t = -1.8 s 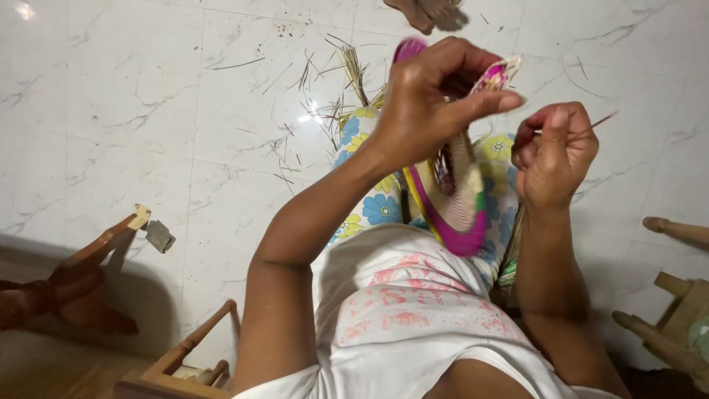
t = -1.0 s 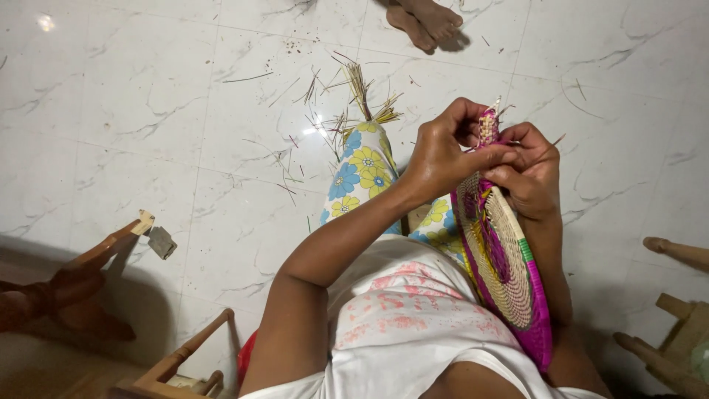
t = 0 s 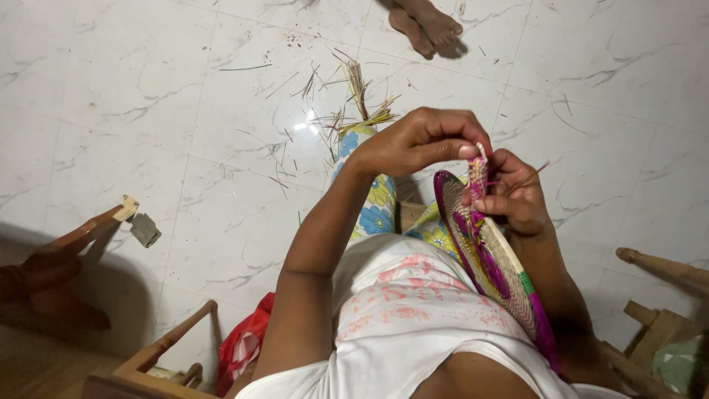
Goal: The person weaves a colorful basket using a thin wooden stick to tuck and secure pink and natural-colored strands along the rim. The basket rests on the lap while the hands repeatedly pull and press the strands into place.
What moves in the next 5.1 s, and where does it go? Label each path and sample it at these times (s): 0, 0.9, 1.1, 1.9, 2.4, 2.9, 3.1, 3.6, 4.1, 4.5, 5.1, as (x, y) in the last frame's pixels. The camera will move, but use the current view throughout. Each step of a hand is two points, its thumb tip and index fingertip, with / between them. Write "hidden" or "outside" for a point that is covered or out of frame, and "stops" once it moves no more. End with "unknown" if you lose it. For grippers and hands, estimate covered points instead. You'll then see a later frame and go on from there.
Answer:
pink, yellow and natural woven fan-shaped basket with handle: (490, 249) (477, 241) (474, 236) (476, 233) (483, 234) (485, 233) (485, 233) (487, 233) (483, 236) (484, 236) (483, 242)
thin wooden stick: (526, 180) (505, 161) (509, 158) (546, 150) (551, 149) (545, 152) (605, 147) (591, 143) (575, 156) (560, 157) (576, 170)
left hand: (476, 151)/(491, 155) (460, 144)/(461, 98) (457, 164)/(460, 124) (474, 164)/(469, 140) (485, 165)/(473, 142) (487, 160)/(475, 138) (500, 159)/(482, 144) (479, 146)/(495, 136) (488, 160)/(494, 151) (493, 164)/(491, 154) (468, 157)/(488, 138)
right hand: (473, 204)/(481, 173) (454, 171)/(470, 152) (464, 161)/(478, 147) (549, 145)/(545, 145) (559, 140)/(566, 139) (523, 162)/(541, 141) (605, 151)/(590, 142) (599, 141)/(579, 142) (567, 145)/(578, 148) (550, 147)/(564, 151) (565, 161)/(585, 164)

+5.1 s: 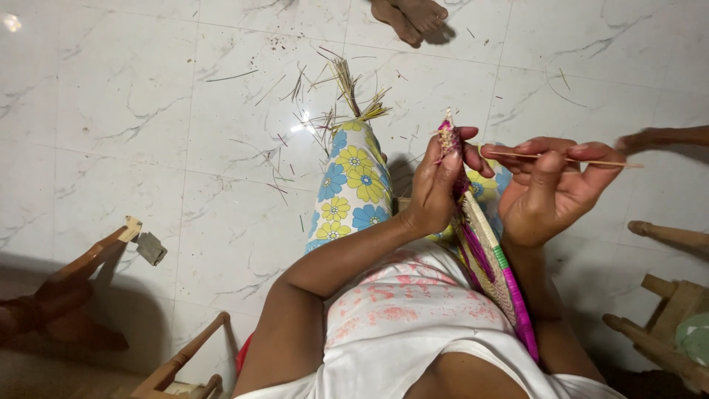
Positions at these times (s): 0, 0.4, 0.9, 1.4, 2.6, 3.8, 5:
thin wooden stick: (565, 160) (546, 164) (538, 162) (545, 159) (537, 150) (512, 120) (506, 126)
left hand: (452, 154)/(472, 131) (453, 156)/(473, 142) (453, 156)/(465, 132) (458, 155)/(455, 148) (453, 152)/(452, 148) (451, 145)/(451, 135) (444, 148)/(442, 137)
right hand: (552, 151)/(575, 152) (527, 152)/(565, 162) (500, 148)/(528, 156) (511, 145)/(537, 151) (504, 137)/(528, 144) (493, 122)/(512, 118) (484, 126)/(498, 125)

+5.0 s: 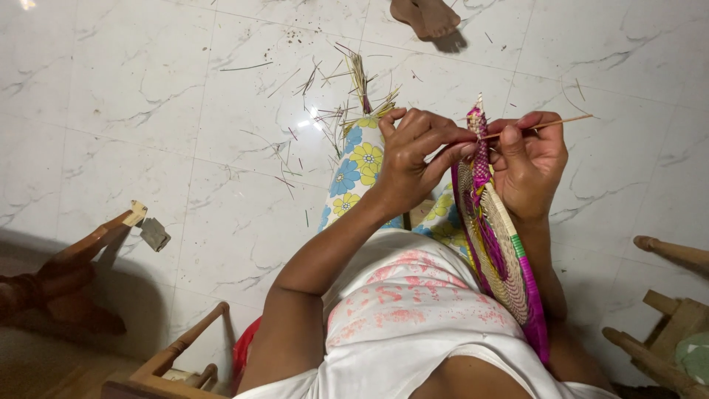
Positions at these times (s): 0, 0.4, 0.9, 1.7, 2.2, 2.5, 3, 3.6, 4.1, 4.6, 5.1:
pink, yellow and natural woven fan-shaped basket with handle: (494, 231) (492, 231) (485, 227) (467, 211) (486, 219) stops
thin wooden stick: (535, 127) (535, 128) (525, 121) (494, 101) (527, 114) (537, 114) (536, 112) (557, 128) (557, 138) stops
left hand: (474, 145)/(473, 134) (482, 147)/(476, 140) (579, 235)/(584, 223) (604, 309)/(639, 273) (460, 133)/(455, 124) (465, 132)/(462, 125) (468, 149)/(474, 143) (482, 144)/(472, 126) (473, 135)/(474, 122) (486, 145)/(473, 120) (489, 144)/(475, 128)
right hand: (512, 126)/(526, 126) (507, 127)/(523, 127) (494, 128)/(507, 118) (470, 109)/(472, 108) (503, 115)/(508, 114) (511, 113)/(515, 113) (511, 112)/(516, 113) (528, 119)/(533, 123) (521, 126)/(533, 132) (513, 126)/(526, 132) (509, 128)/(524, 129)

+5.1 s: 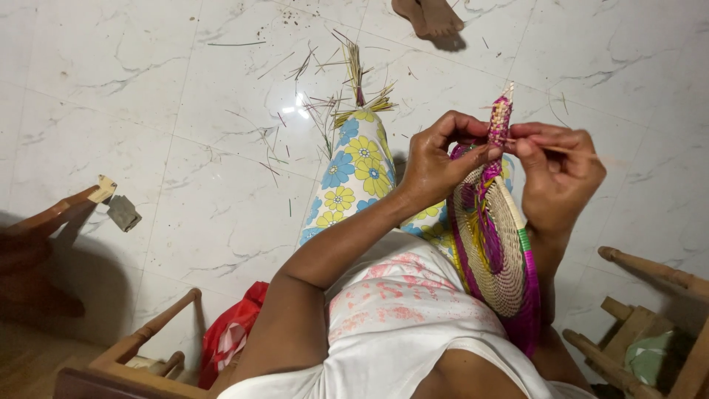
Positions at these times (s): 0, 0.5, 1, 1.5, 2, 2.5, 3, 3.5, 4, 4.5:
thin wooden stick: (567, 152) (568, 136) (556, 134) stops
left hand: (497, 151)/(484, 134) (496, 160)/(483, 155) (482, 129)/(482, 130) (479, 126)/(480, 133) (478, 130)/(478, 131) (489, 140)/(493, 133) (490, 135)/(489, 133) (485, 140)/(484, 133) stops

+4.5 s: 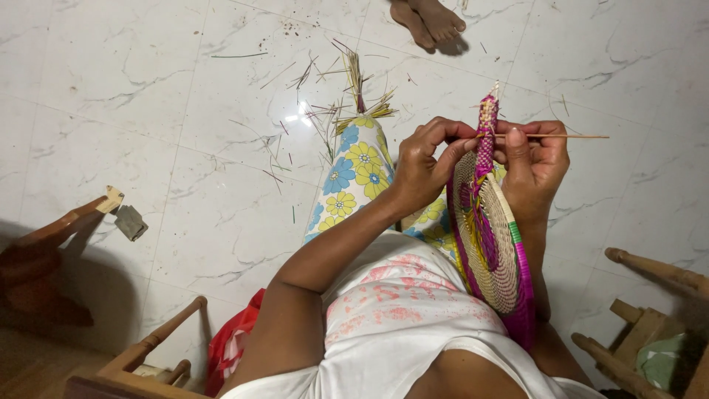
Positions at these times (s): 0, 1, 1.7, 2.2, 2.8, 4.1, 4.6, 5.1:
pink, yellow and natural woven fan-shaped basket with handle: (486, 218) (483, 219) (482, 222) (486, 222) (486, 224) (457, 197) (443, 191) (444, 187)
thin wooden stick: (545, 135) (544, 138) (542, 141) (557, 153) (559, 132) (531, 147) (569, 117) (499, 110)
left hand: (475, 140)/(474, 132) (471, 143)/(468, 135) (473, 145)/(470, 139) (473, 146)/(471, 138) (491, 146)/(484, 117) (496, 160)/(506, 120) (472, 152)/(479, 118) (475, 137)/(483, 108)
right hand: (515, 127)/(520, 131) (518, 131)/(522, 132) (515, 134)/(518, 134) (531, 136)/(536, 140) (539, 139)/(530, 128) (496, 140)/(508, 138) (545, 120)/(545, 127) (471, 116)/(478, 112)

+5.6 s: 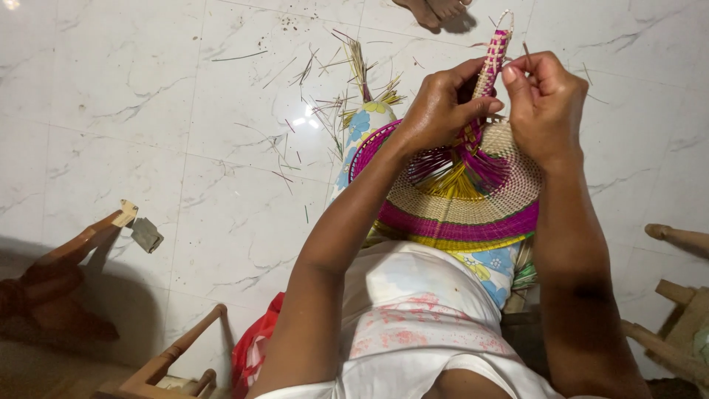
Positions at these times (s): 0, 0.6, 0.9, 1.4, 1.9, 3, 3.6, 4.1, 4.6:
pink, yellow and natural woven fan-shaped basket with handle: (460, 161) (460, 166) (458, 167) (456, 171) (447, 175) (478, 205) (462, 203) (477, 187) (465, 192)
thin wooden stick: (528, 63) (522, 58) (511, 54) (514, 66) (511, 114) (518, 213) (518, 165) (525, 133) (503, 129)
left hand: (500, 104)/(505, 64) (487, 101)/(495, 81) (490, 102)/(498, 75) (491, 106)/(500, 80) (470, 97)/(472, 92) (509, 129)/(529, 120) (490, 126)/(505, 125) (510, 135)/(525, 65) (494, 123)/(505, 80)
right hand: (509, 68)/(509, 75) (479, 73)/(499, 79) (485, 70)/(498, 81) (489, 78)/(498, 92) (499, 125)/(491, 121) (510, 216)/(501, 188) (514, 177)/(513, 166) (524, 148)/(525, 143) (501, 145)/(499, 158)

